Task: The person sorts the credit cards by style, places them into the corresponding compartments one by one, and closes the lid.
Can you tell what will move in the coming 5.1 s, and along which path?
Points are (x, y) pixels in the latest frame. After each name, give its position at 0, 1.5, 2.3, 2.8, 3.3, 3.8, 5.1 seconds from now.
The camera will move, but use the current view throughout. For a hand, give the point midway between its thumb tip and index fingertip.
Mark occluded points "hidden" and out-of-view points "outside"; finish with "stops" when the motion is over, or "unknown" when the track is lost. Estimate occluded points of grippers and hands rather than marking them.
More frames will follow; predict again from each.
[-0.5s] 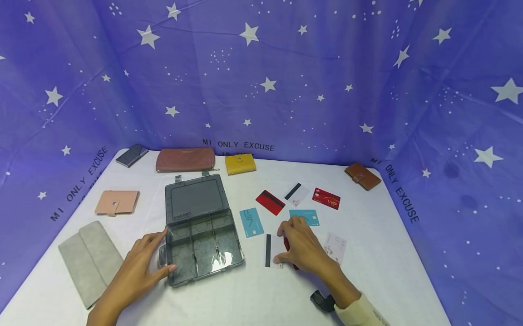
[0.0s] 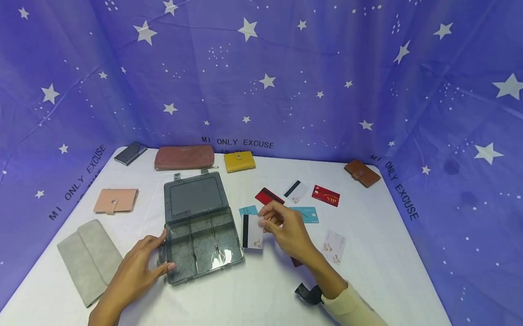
white card with black stripe: (253, 232) (230, 245) stops
teal VIP card: (248, 212) (251, 220) (214, 225) (206, 252) stops
red card with black stripe: (269, 198) (269, 198) (269, 198) (269, 198) (269, 198) (260, 203) (178, 248)
right hand: (270, 221) (262, 216) (230, 214) (216, 237) (237, 214) (271, 201) (192, 237)

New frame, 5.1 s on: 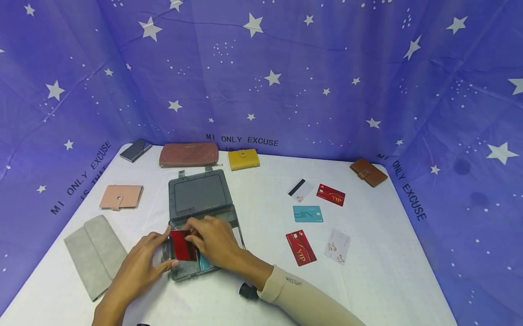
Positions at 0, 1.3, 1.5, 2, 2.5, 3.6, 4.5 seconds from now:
red card with black stripe: (182, 245) (186, 258) stops
white card with black stripe: hidden (299, 189) (292, 194) (257, 208) (218, 228) (231, 244) (233, 244)
right hand: (196, 235) (314, 189) (305, 193) (272, 195) (234, 213) (243, 232) (307, 243)

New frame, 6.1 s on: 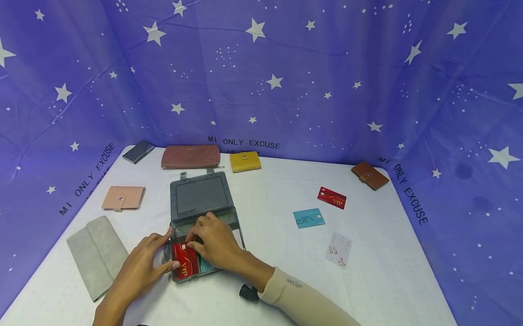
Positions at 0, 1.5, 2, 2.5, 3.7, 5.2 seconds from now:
teal VIP card: (309, 218) (299, 218) (276, 227) (213, 232) (209, 255) (209, 255)
red VIP card: (332, 197) (332, 197) (332, 197) (332, 197) (328, 190) (186, 244)
right hand: (198, 243) (305, 213) (285, 217) (230, 222) (330, 191) (201, 234)

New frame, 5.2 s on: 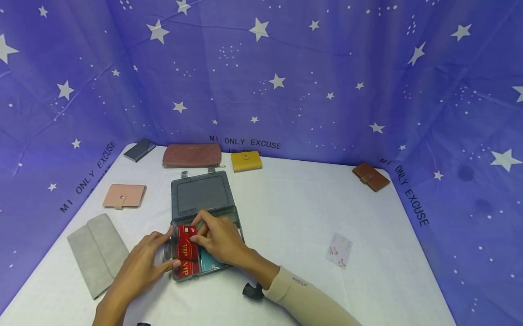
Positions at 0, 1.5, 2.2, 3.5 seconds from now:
red VIP card: (187, 243) (188, 259) stops
white floral card: (339, 250) (340, 249) (262, 234) (233, 245)
right hand: (202, 233) (349, 248) (279, 221) (240, 192)

